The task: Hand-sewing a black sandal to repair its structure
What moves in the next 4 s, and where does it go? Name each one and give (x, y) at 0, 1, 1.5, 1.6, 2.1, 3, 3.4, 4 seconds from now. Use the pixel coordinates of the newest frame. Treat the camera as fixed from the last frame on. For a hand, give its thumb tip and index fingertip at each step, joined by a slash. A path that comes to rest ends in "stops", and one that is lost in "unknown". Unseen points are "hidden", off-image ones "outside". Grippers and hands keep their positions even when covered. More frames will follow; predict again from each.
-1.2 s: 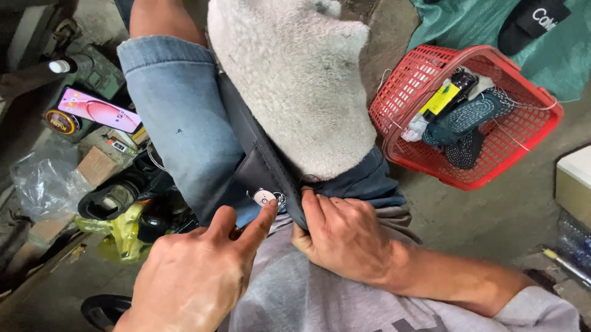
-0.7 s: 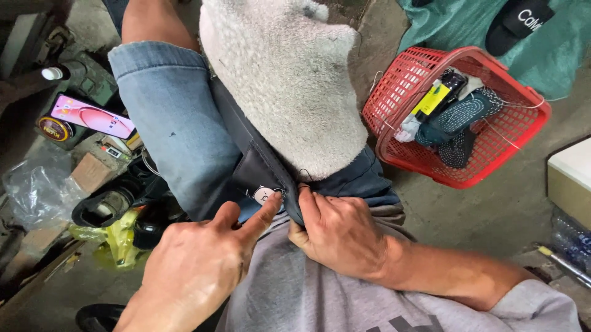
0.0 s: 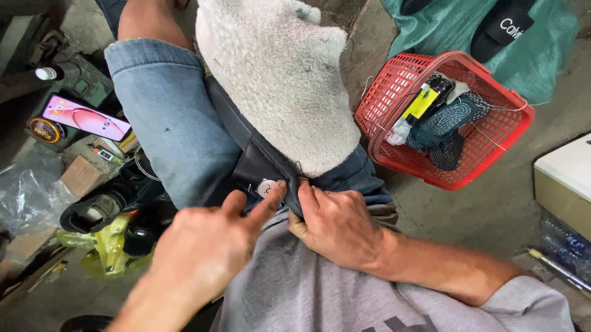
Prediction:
black slide sandal: (259, 152) (258, 155) (249, 165) (245, 166) (253, 158) (250, 164) stops
wooden-handled sewing awl: (246, 213) (242, 210) (229, 220) (223, 223) (206, 232) (234, 206) (226, 220) (227, 207)
black sewing thread: (299, 169) (299, 169) hidden hidden hidden (344, 138) (343, 148) (340, 157)
left hand: (238, 232)/(278, 187) (251, 222)/(274, 191) (240, 219)/(249, 203) (235, 220)/(238, 210) (248, 259)/(239, 225) (239, 214)/(243, 197) (236, 217)/(232, 209) (252, 207)/(235, 216)
right hand: (289, 208)/(301, 182) (294, 212)/(300, 188) (275, 238)/(287, 202) (277, 239)/(284, 211) (309, 180)/(288, 157) (315, 198)/(312, 193) (291, 208)/(284, 199) (287, 195)/(272, 185)

